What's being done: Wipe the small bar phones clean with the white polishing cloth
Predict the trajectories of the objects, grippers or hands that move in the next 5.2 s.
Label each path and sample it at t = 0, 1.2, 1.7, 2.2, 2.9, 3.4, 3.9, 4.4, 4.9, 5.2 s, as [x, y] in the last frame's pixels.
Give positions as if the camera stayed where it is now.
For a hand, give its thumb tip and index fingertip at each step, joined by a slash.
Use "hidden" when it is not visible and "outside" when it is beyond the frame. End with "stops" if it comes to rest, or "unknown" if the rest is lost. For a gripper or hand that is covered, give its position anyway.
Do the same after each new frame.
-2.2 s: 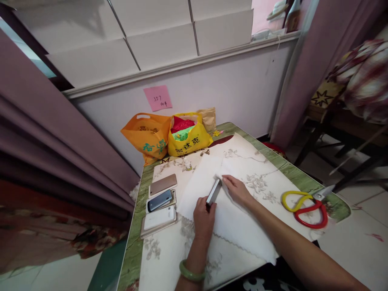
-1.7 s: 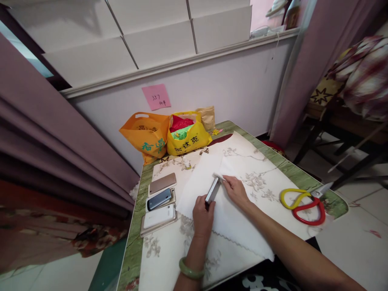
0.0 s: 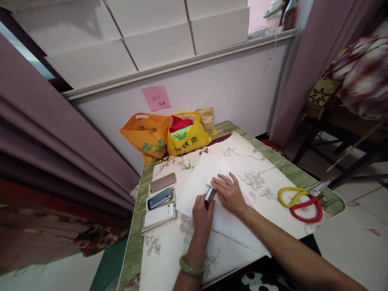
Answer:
small silver bar phone: [210, 194] [211, 193] [207, 203] [212, 190] [210, 189] [206, 194] [208, 192] [207, 196] [206, 198] [204, 203]
left hand: [210, 201]/[210, 196] [211, 202]/[210, 197] [210, 202]/[210, 201] [212, 201]/[210, 197] [210, 199]/[208, 198] [211, 201]/[202, 192] stops
right hand: [221, 189]/[211, 181] [222, 193]/[211, 183] [218, 201]/[204, 195] [225, 187]/[219, 175] [223, 186]/[219, 182] [217, 196]/[208, 186] [222, 191]/[216, 179] [220, 196]/[208, 188] [219, 198]/[206, 189] [217, 202]/[205, 197]

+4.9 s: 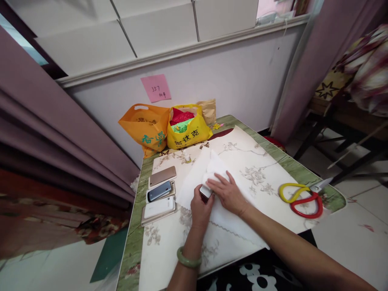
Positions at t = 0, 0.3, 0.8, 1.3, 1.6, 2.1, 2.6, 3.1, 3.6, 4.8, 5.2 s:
small silver bar phone: [206, 192] [205, 196] [210, 187] [204, 194] [204, 194] [209, 187] [210, 184] [212, 186] [209, 192] [210, 192] [212, 185]
left hand: [212, 196]/[204, 187] [212, 196]/[203, 187] [213, 196]/[204, 187] [213, 196]/[204, 186] [212, 196]/[203, 187] [212, 193]/[202, 183] [207, 192]/[208, 192] stops
right hand: [220, 192]/[207, 183] [217, 196]/[205, 191] [223, 187]/[215, 178] [218, 193]/[208, 188] [219, 193]/[209, 187] [224, 179]/[222, 178] [225, 178]/[224, 179] [222, 170]/[220, 168] [221, 193]/[209, 181] [223, 191]/[208, 181] [226, 186]/[217, 170]

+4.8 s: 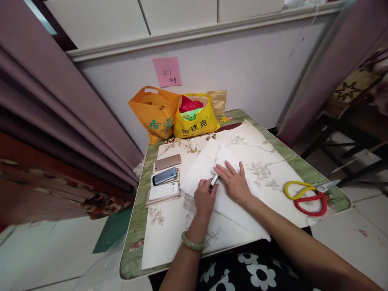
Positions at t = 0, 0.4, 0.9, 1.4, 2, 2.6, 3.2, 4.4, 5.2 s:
small silver bar phone: [214, 181] [216, 175] [214, 176] [208, 186] [216, 175] [213, 178] [214, 178] [212, 181] [215, 175]
right hand: [227, 181]/[213, 170] [230, 178]/[222, 161] [229, 173]/[221, 162] [219, 190]/[207, 183] [230, 173]/[222, 161] [229, 179]/[218, 167] [226, 176]/[215, 166] [226, 181]/[212, 167] [226, 177]/[223, 160]

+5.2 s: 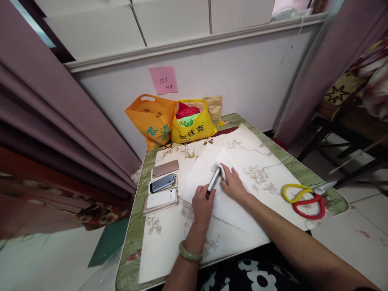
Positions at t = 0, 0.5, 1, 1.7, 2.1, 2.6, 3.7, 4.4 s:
right hand: [225, 182]/[221, 165] [225, 181]/[220, 175] [223, 182]/[220, 172] [223, 181]/[219, 169] [223, 181]/[219, 173] [228, 173]/[225, 166] [222, 187]/[210, 171] [220, 177]/[218, 165]

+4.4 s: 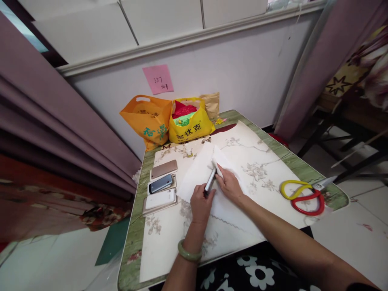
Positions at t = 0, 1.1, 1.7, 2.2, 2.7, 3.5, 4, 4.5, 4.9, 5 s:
small silver bar phone: [210, 182] [207, 184] [215, 183] [216, 183] [217, 176] [211, 165] [217, 173] [212, 171] [216, 177] [215, 177]
white polishing cloth: [221, 196] [220, 198] [225, 198] [226, 198] [227, 196] [231, 187] [231, 187] [225, 191] stops
left hand: [212, 190]/[209, 187] [210, 182]/[209, 179] [217, 183]/[217, 180] [217, 183]/[217, 180] [218, 183]/[215, 173] [217, 166]/[214, 161] [211, 161]/[223, 162] [210, 166]/[216, 164] [207, 165]/[217, 166] [206, 165]/[217, 164]
right hand: [218, 176]/[216, 164] [217, 183]/[205, 173] [223, 181]/[210, 172] [224, 180]/[212, 170] [231, 168]/[225, 160] [260, 154]/[259, 157] [240, 155]/[239, 160] [223, 194]/[214, 177] [215, 186]/[211, 166] [214, 182]/[211, 163]

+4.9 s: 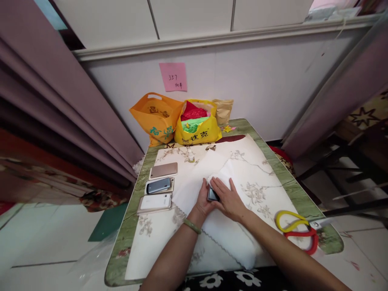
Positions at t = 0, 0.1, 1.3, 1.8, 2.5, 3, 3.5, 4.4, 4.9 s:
left hand: [208, 178]/[217, 181] [206, 178]/[218, 179] [201, 179]/[217, 179] [202, 179]/[217, 181] [202, 181]/[216, 183] [204, 179]/[218, 175] [199, 182]/[206, 174] [203, 180]/[216, 179] [196, 183]/[205, 174]
right hand: [212, 202]/[211, 181] [211, 197]/[212, 178] [214, 213]/[216, 189] [210, 200]/[211, 180] [216, 197]/[211, 183] [204, 175]/[207, 164] [196, 191]/[197, 175] [208, 170]/[213, 159] [194, 191]/[195, 175]

